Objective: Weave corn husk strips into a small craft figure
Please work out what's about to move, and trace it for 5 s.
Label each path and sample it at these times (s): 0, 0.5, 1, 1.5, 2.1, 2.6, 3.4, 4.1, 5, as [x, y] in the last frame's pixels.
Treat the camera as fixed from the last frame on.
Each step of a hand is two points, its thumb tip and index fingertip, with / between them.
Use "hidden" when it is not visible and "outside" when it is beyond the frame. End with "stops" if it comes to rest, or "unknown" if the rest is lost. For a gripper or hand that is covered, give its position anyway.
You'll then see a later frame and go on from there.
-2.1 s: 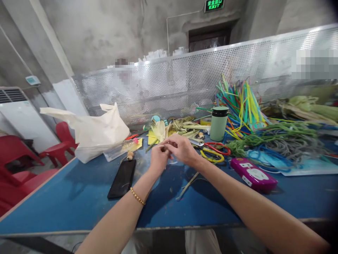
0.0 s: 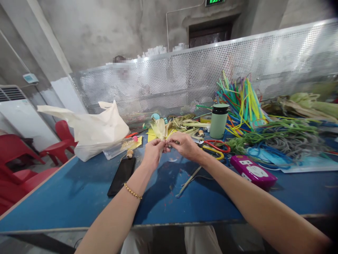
left hand: [168, 140]/[167, 143] [166, 142]/[160, 141] [168, 141]/[165, 142] [170, 141]/[166, 141] [171, 142]/[168, 143] [168, 142]/[164, 142] [170, 145]/[166, 144] [173, 150]/[171, 144] [171, 146]/[167, 141]
right hand: [168, 143]/[166, 146] [163, 152]/[161, 152] [171, 140]/[171, 142] [172, 140]/[173, 142] [172, 142]/[172, 143] [173, 144]/[168, 141] [170, 145]/[169, 146] [170, 145]/[172, 147] [181, 129]/[176, 132]

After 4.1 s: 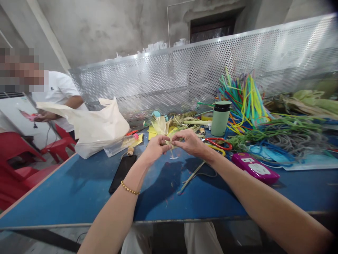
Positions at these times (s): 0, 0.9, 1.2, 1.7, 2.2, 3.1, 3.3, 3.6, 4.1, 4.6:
right hand: [171, 142]/[173, 145] [183, 127]/[178, 130] [177, 138]/[175, 138] [172, 139]/[176, 140] [174, 149]/[173, 148] [171, 142]/[171, 144] [172, 143]/[173, 146] [171, 143]/[178, 148] [174, 145]/[177, 148] [173, 148]/[176, 151]

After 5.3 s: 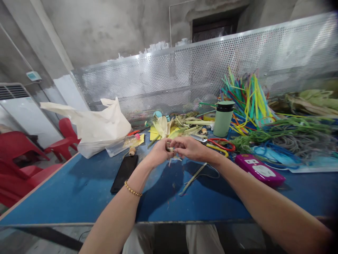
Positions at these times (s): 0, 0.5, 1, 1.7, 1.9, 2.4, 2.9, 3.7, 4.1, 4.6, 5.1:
small woven corn husk piece: [171, 149] [170, 149] [171, 151] [174, 150] [172, 145] [175, 145] [176, 145] [172, 143] [170, 143] [170, 143] [170, 140]
left hand: [177, 156]/[177, 145] [175, 157]/[174, 151] [176, 158]/[175, 155] [181, 157]/[175, 154] [179, 153]/[172, 150] [179, 142]/[175, 147] [178, 144]/[176, 145] [175, 141]/[171, 142] [173, 140]/[168, 143] [171, 139]/[167, 143] [167, 139]/[164, 142]
right hand: [175, 151]/[172, 151] [175, 150]/[173, 152] [171, 151]/[169, 152] [166, 145]/[167, 145] [171, 140]/[169, 138] [172, 141]/[175, 143] [173, 138]/[177, 140] [169, 140]/[174, 143] [168, 141]/[169, 143] [170, 143]/[172, 144] [172, 141]/[176, 142]

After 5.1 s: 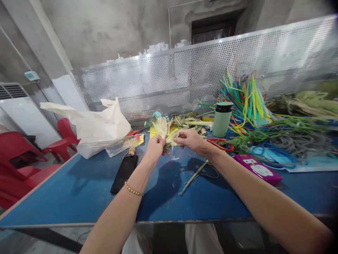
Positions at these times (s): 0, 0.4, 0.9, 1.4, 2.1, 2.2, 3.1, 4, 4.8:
left hand: [167, 139]/[164, 142] [169, 139]/[171, 142] [177, 143]/[171, 150] [177, 145]/[172, 150] [177, 144]/[170, 149] [176, 144]/[170, 148] [177, 143]/[172, 150] [171, 138]/[167, 142] [173, 140]/[167, 146]
right hand: [172, 141]/[176, 142] [171, 142]/[175, 144] [171, 141]/[172, 144] [170, 137]/[175, 144] [171, 145]/[175, 148] [172, 143]/[176, 147] [170, 142]/[173, 144] [170, 142]/[172, 146] [169, 144]/[173, 149]

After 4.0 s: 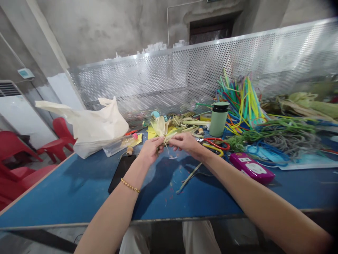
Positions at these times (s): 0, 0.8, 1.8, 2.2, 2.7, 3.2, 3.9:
left hand: [169, 137]/[165, 141] [172, 140]/[165, 145] [171, 140]/[167, 144] [171, 140]/[166, 145] [175, 140]/[168, 147] [179, 148]/[171, 151] [170, 143]/[165, 145]

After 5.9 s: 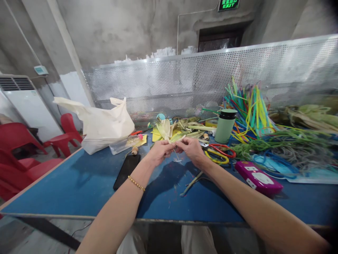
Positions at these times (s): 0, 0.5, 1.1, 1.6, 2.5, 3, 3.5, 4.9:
left hand: [180, 145]/[171, 148] [179, 146]/[173, 149] [181, 147]/[175, 151] [183, 148]/[176, 149] [180, 147]/[176, 151] [174, 146]/[173, 146] [174, 145]/[174, 145] [172, 143]/[174, 142]

